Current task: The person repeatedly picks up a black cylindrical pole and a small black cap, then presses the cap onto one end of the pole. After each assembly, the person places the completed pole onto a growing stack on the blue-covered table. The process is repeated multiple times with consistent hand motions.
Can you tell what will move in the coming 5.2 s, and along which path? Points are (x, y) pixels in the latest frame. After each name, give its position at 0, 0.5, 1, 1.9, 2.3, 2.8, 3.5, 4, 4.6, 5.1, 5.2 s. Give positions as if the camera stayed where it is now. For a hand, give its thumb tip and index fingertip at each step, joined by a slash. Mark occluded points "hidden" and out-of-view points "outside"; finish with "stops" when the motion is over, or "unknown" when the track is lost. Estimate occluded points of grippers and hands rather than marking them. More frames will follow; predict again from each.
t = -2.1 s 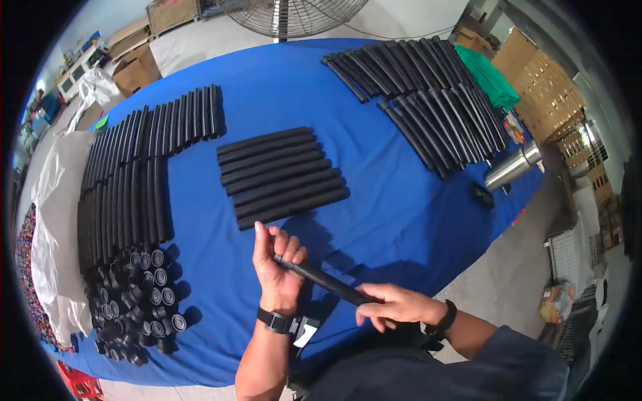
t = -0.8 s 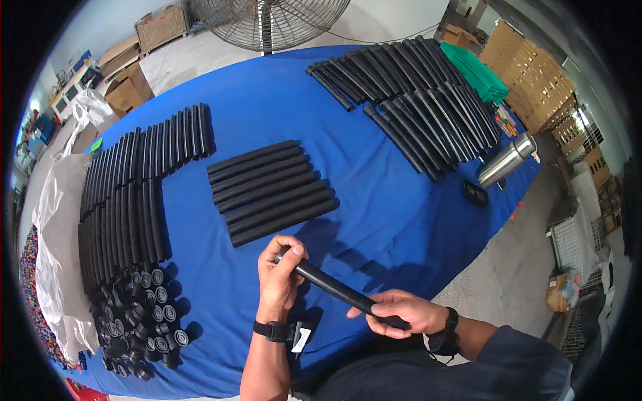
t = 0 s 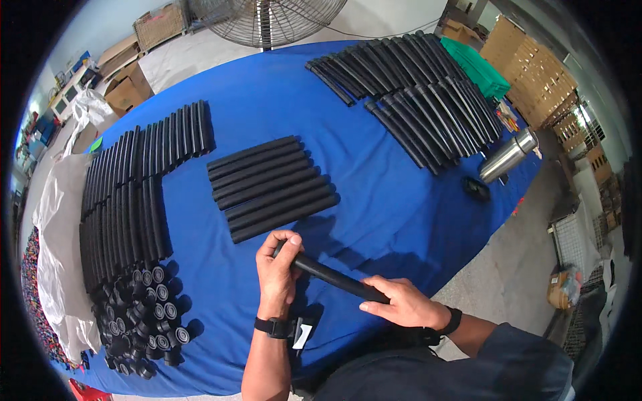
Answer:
black cylindrical pole: (340, 280) (341, 289) (342, 278) (344, 281) (348, 274) (355, 275) (444, 115) (441, 113) (438, 115) (441, 111) (457, 114)
small black cap: (283, 250) (282, 253) (286, 248) (289, 250) (287, 249) (296, 253) (428, 89) (425, 89) (419, 90) (420, 88) (431, 89)
left hand: (295, 237)/(295, 240) (297, 240)/(298, 241) (298, 238)/(298, 239) (299, 237)/(301, 241) (300, 237)/(299, 242) (312, 247)/(306, 248) (316, 247)/(318, 235) (319, 248)/(321, 239) (326, 246)/(326, 238) (311, 248)/(313, 239) (309, 247)/(311, 239)
right hand: (362, 307)/(357, 294) (369, 305)/(356, 315) (361, 305)/(356, 295) (366, 304)/(357, 305) (371, 297)/(365, 283) (373, 294)/(375, 280) (439, 134)/(446, 129) (435, 134)/(443, 127) (438, 133)/(444, 125) (433, 134)/(437, 125) (431, 133)/(437, 127)

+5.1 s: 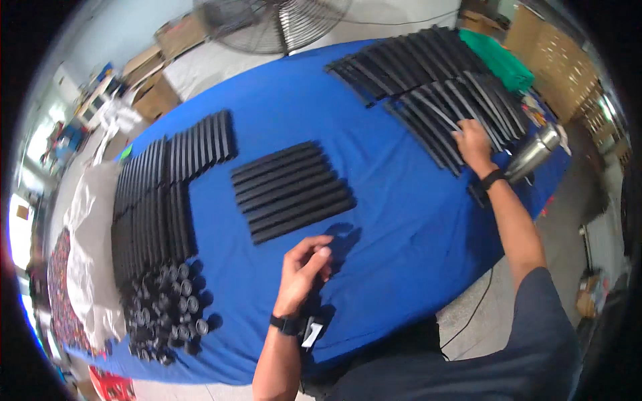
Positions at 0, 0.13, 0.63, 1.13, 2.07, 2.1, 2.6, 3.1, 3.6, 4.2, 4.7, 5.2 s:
black cylindrical pole: (457, 110) (474, 113) (474, 113) (474, 113) (474, 113) (474, 113) (474, 113) hidden hidden hidden hidden hidden
black cylindrical pole: (304, 221) (304, 221) (304, 221) (304, 221) (304, 221) (304, 221) (304, 221) (302, 221) (312, 268) (321, 262) (396, 230) (363, 271)
small black cap: (201, 327) (201, 327) (201, 327) (201, 327) (201, 327) (201, 327) (201, 327) (201, 327) (203, 324) (240, 293) (320, 253) (310, 278)
left hand: (327, 250)/(331, 241) (325, 249)/(329, 241) (321, 247)/(326, 240) (322, 248)/(327, 242) (324, 247)/(329, 242) (324, 247)/(329, 242) (324, 245)/(329, 241) (315, 249)/(323, 248) (210, 321)/(200, 311) (227, 291)/(235, 276) (333, 227)/(339, 219) (329, 283)/(354, 254)
right hand: (457, 133)/(461, 123) (455, 132)/(460, 126) (447, 139)/(455, 129) (417, 157)/(422, 130) (417, 156)/(440, 126) (416, 156)/(439, 126) (411, 158)/(430, 120) (334, 238)/(321, 211) (339, 270)/(328, 252) (344, 265)/(338, 252) (400, 258)/(407, 235) (384, 278)/(386, 256)

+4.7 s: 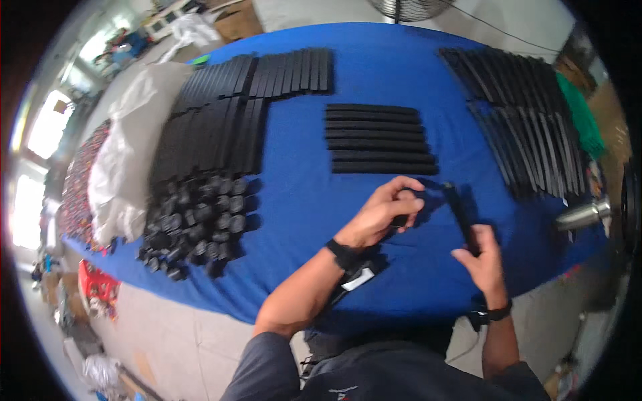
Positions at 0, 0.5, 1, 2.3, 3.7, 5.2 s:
black cylindrical pole: (463, 223) (437, 248) (436, 243) (441, 242) (451, 235) (404, 244)
small black cap: (400, 216) (387, 234) (385, 235) (386, 240) (392, 199) (369, 189)
left hand: (419, 195)/(423, 191) (406, 248)/(435, 228) (412, 240)/(436, 229) (416, 240)/(443, 221) (390, 193)/(405, 172) (346, 163)/(387, 174)
right hand: (455, 250)/(468, 232) (440, 263)/(451, 243) (441, 258)/(443, 238) (449, 271)/(452, 245) (450, 262)/(455, 243) (421, 265)/(411, 255)

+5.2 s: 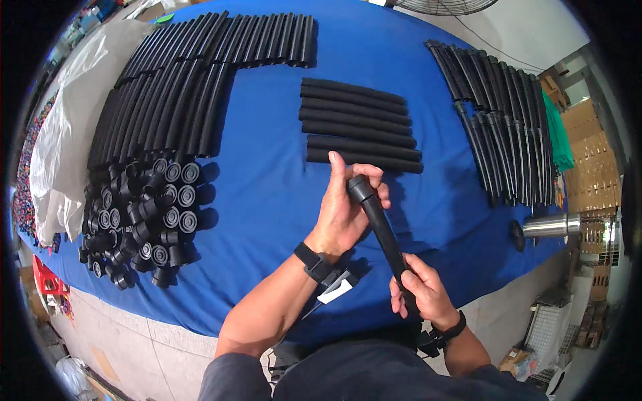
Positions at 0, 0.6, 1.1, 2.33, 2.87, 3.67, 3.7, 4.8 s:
black cylindrical pole: (390, 251) (380, 243) (396, 240) (384, 245) (405, 252) (411, 254) (412, 253) (411, 248)
small black cap: (360, 188) (353, 188) (365, 188) (360, 194) (377, 196) (388, 192) stops
left hand: (328, 152)/(375, 170) (344, 156)/(363, 185) (313, 151)/(372, 157) (342, 150)/(366, 182) (399, 189)/(390, 204) (409, 188)/(402, 198) stops
right hand: (404, 272)/(389, 258) (391, 273)/(385, 247) (404, 271)/(412, 240) (386, 282)/(399, 242) (413, 286)/(414, 258) (420, 282)/(411, 261) (426, 282)/(407, 266) (423, 276)/(411, 268)

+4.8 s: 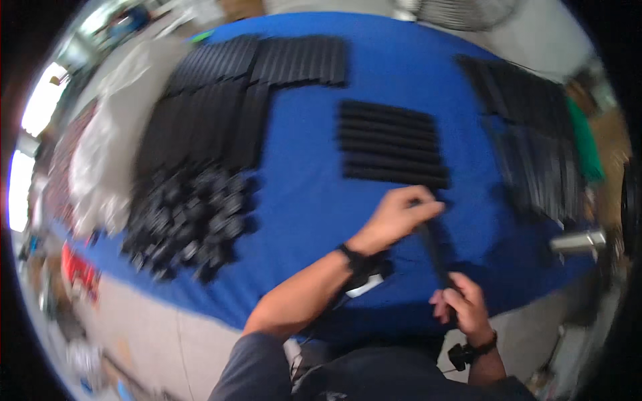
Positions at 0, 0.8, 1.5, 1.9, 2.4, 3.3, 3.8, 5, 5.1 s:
black cylindrical pole: (437, 261) (433, 270) (430, 259) (438, 275) (430, 260) (526, 153) (534, 92) hidden hidden
small black cap: (415, 207) (408, 212) (402, 206) (405, 209) (402, 208) (521, 94) (528, 61) hidden hidden
left hand: (439, 207)/(432, 213) (426, 210)/(420, 216) (422, 207)/(416, 208) (422, 216)/(419, 210) (418, 213)/(415, 208) (420, 213)/(429, 204) (426, 233)/(428, 222) (439, 238)/(435, 239) (440, 238)/(428, 249)
right hand: (447, 288)/(437, 280) (444, 293)/(425, 293) (440, 287)/(430, 278) (455, 285)/(432, 297) (447, 282)/(432, 283) (525, 185)/(524, 187) (532, 101)/(540, 110) (526, 112)/(529, 110) (509, 131)/(510, 121)

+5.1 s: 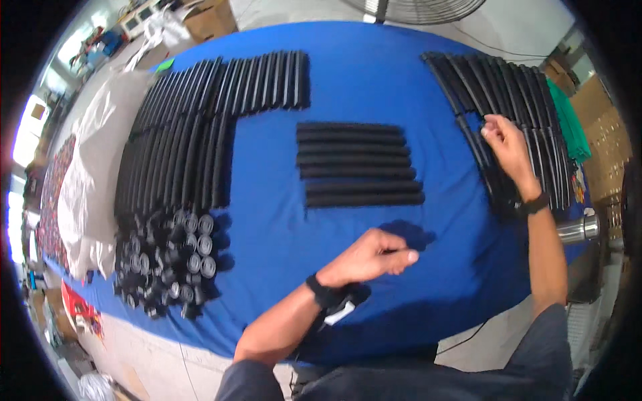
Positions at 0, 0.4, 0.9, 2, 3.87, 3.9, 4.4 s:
black cylindrical pole: (364, 199) (364, 199) (371, 232) (395, 247) stops
small black cap: (207, 267) (207, 267) (207, 267) (207, 267) (240, 262) (238, 262) (223, 266)
left hand: (414, 257)/(404, 267) (418, 294)/(404, 302) (416, 303)/(405, 304) (184, 260)/(169, 237) (255, 280)/(238, 248) (255, 278)/(237, 247) (228, 279)/(216, 259)
right hand: (486, 131)/(487, 119) (411, 225)/(403, 196) (403, 244)/(398, 229) (424, 264)/(427, 248) stops

